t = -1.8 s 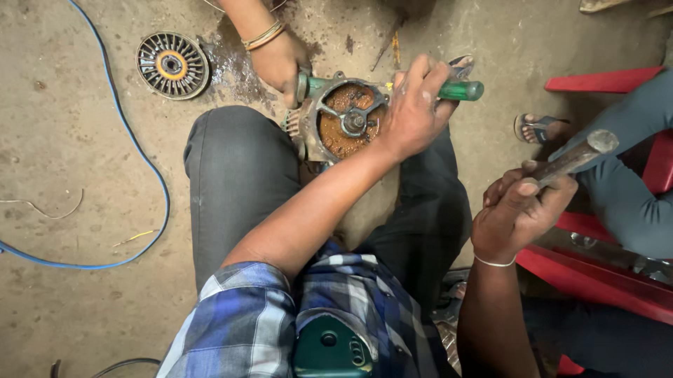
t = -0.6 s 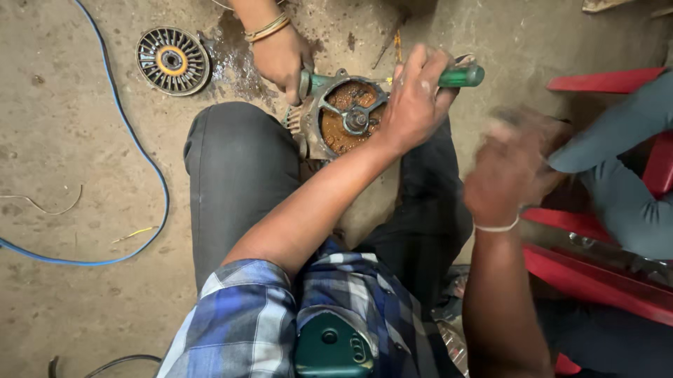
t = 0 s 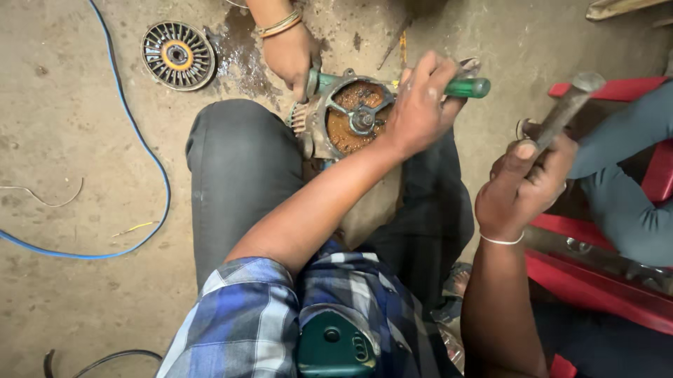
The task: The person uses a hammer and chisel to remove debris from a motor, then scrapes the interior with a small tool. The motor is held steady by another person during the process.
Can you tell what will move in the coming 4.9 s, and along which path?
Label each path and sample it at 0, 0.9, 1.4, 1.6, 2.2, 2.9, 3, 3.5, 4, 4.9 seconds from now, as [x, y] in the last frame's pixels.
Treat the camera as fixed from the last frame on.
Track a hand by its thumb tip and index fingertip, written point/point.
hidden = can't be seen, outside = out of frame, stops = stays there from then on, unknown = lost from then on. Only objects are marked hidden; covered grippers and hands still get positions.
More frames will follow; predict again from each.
green-handled screwdriver: [431, 86] [426, 109] [421, 113] [421, 112] [414, 113] [318, 61] [312, 60] [303, 61] [299, 56] [391, 175]
steel chisel with flared head: [557, 121] [513, 163] [511, 164] [519, 169] [513, 170] [456, 199] [456, 209] stops
left hand: [461, 96]/[458, 66] [451, 131]/[455, 112] [444, 140]/[445, 128] [445, 142]/[447, 128] [440, 141]/[445, 126] [354, 59]/[351, 59] [349, 64]/[347, 66] [334, 68]/[334, 70] [327, 58]/[338, 37] [411, 211]/[422, 198]
right hand: [531, 150]/[528, 135] [493, 172]/[494, 162] [496, 177]/[496, 169] [497, 182]/[498, 176] [494, 186]/[495, 177] [448, 207]/[450, 205] [449, 217]/[452, 215] [443, 213]/[450, 215] stops

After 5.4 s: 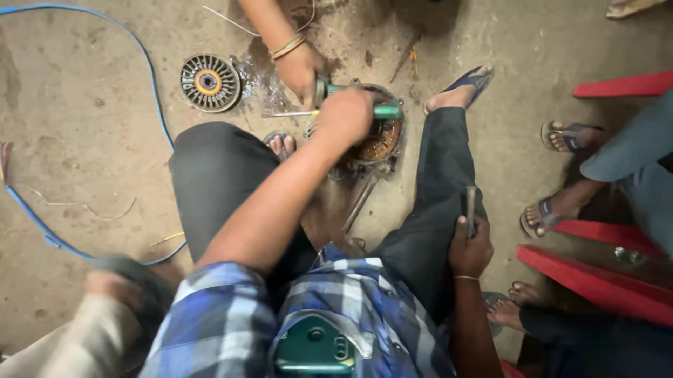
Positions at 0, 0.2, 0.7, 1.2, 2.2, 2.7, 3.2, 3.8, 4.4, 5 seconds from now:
green-handled screwdriver: [334, 112] [336, 110] [150, 45] [360, 66] [373, 89] [380, 88] stops
steel chisel with flared head: [470, 214] [474, 212] [470, 208] [468, 211] [406, 95] [449, 103] [432, 115] [444, 96] [451, 95] [463, 99]
left hand: [361, 107]/[360, 107] [367, 109]/[365, 111] [159, 52]/[152, 22] [398, 58]/[369, 71] [401, 101]/[402, 91] [409, 93]/[388, 88] [405, 94]/[392, 87] [410, 91]/[388, 85] [409, 93]/[386, 85] [408, 97]/[390, 87]
right hand: [463, 217]/[471, 220] [464, 216]/[475, 221] [462, 211]/[472, 211] [459, 216]/[469, 218] [402, 115]/[420, 97] [432, 116]/[450, 104] [416, 116]/[437, 94] [433, 112]/[449, 101] [441, 113]/[454, 99] [438, 113]/[453, 93]

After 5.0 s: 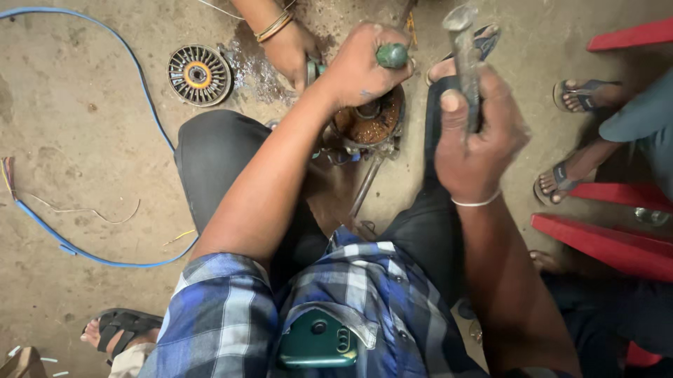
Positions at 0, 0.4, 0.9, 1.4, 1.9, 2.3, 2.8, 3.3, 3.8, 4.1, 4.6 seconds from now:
green-handled screwdriver: [381, 64] [381, 59] [385, 63] [382, 63] [384, 70] [384, 72] [387, 70] [386, 50] [382, 40] [383, 44] [385, 45]
steel chisel with flared head: [466, 69] [457, 64] [465, 67] [460, 81] [472, 90] [464, 97] [403, 101] [455, 94] [462, 88] [476, 81] [492, 78]
left hand: [407, 71]/[386, 62] [410, 65]/[386, 60] [409, 68]/[398, 57] [406, 76]/[392, 67] [405, 82]/[390, 74] [406, 85]/[392, 74] [394, 91]/[406, 68] [411, 53]/[405, 21] [396, 43]/[393, 3] [396, 46]/[392, 13] [401, 46]/[399, 16]
right hand: [440, 87]/[454, 64] [442, 85]/[456, 69] [449, 85]/[453, 70] [449, 97]/[464, 75] [453, 107]/[471, 84] [449, 118]/[463, 90] [402, 121]/[417, 99] [443, 110]/[464, 92] [447, 104]/[471, 82] [457, 99]/[475, 71] [467, 91]/[486, 69]

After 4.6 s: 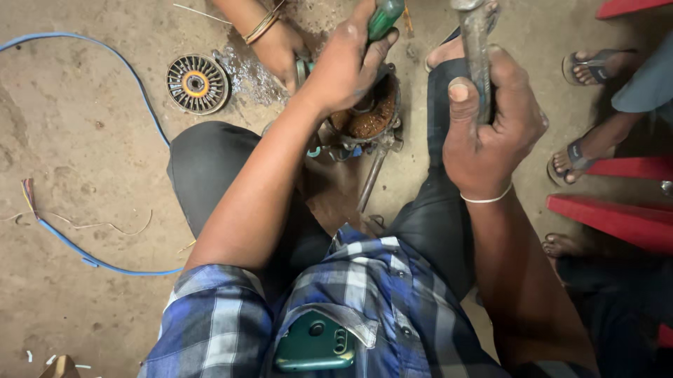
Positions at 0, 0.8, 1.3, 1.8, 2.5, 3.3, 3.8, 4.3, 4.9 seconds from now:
green-handled screwdriver: [373, 36] [372, 43] [373, 44] [378, 70] [385, 106] [381, 108] [351, 100] [388, 124] [361, 106]
steel chisel with flared head: [477, 60] [417, 55] [430, 58] [507, 157] [490, 185] [483, 182] [491, 186] [486, 185] [495, 189]
left hand: [390, 35]/[385, 5] [384, 45]/[382, 6] [379, 50]/[386, 7] outside [415, 114]/[408, 108] [408, 116]/[396, 115] [373, 93]/[358, 77] [391, 127]/[401, 102] [364, 110]/[378, 77]
right hand: [452, 76]/[472, 51] [411, 68]/[425, 50] [415, 65]/[436, 40] [497, 170]/[499, 162] [483, 196]/[481, 193] [475, 193]/[477, 191] [482, 196]/[484, 196] [480, 195]/[483, 192] [486, 201]/[485, 199]

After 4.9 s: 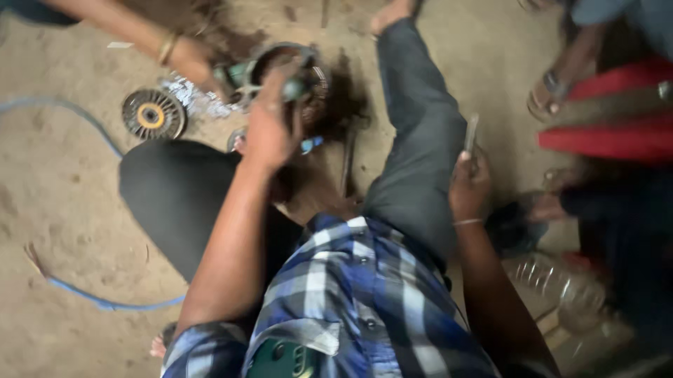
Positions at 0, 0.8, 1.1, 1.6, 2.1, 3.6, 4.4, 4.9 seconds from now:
green-handled screwdriver: [291, 94] [291, 180] [518, 199] [426, 223] [416, 222] hidden hidden hidden
steel chisel with flared head: [470, 142] [459, 151] hidden hidden hidden hidden hidden hidden
yellow utility knife: outside outside outside outside outside [350, 20] [380, 79] [409, 135]
left hand: [298, 98]/[297, 61] [311, 175]/[313, 165] [503, 239]/[548, 233] [335, 233]/[358, 195] [165, 262]/[170, 219] [132, 257]/[169, 270] [201, 127]/[207, 133] [292, 160]/[286, 151]
right hand: [463, 156]/[463, 154] [462, 163]/[455, 158] [502, 188]/[477, 173] [425, 211]/[433, 201] [438, 210]/[439, 199] [343, 39]/[357, 44] [376, 29]/[370, 41] [398, 123]/[396, 94]

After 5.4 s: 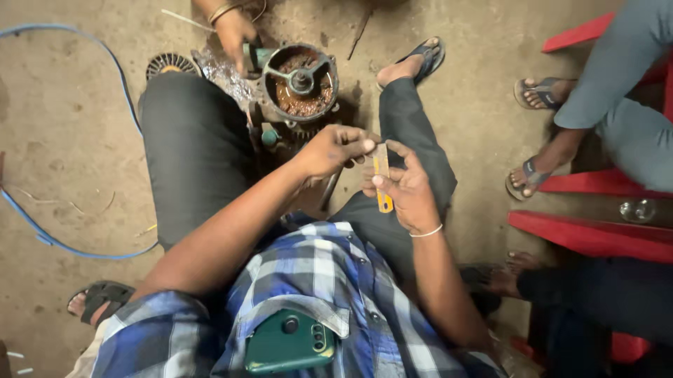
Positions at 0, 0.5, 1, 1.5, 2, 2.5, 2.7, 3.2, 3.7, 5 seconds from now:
yellow utility knife: [383, 177] [362, 158] [359, 158] [366, 162] [346, 110] [339, 105] [340, 105] [341, 96] [337, 113] [335, 99]
left hand: [370, 145]/[379, 148] [357, 136]/[362, 134] [355, 139]/[359, 138] [283, 94]/[292, 73] [251, 84]/[265, 64] [256, 91]/[261, 79] [256, 96]/[270, 65] [263, 90]/[274, 67] [263, 85]/[273, 72] [267, 83]/[266, 82]
right hand: [375, 178]/[387, 144] [372, 177]/[373, 153] [375, 178]/[371, 162] [374, 167]/[372, 158] [345, 136]/[360, 115] [340, 134]/[355, 114] [343, 130]/[356, 111] [345, 124]/[356, 106] [345, 139]/[359, 123] [334, 131]/[351, 116]

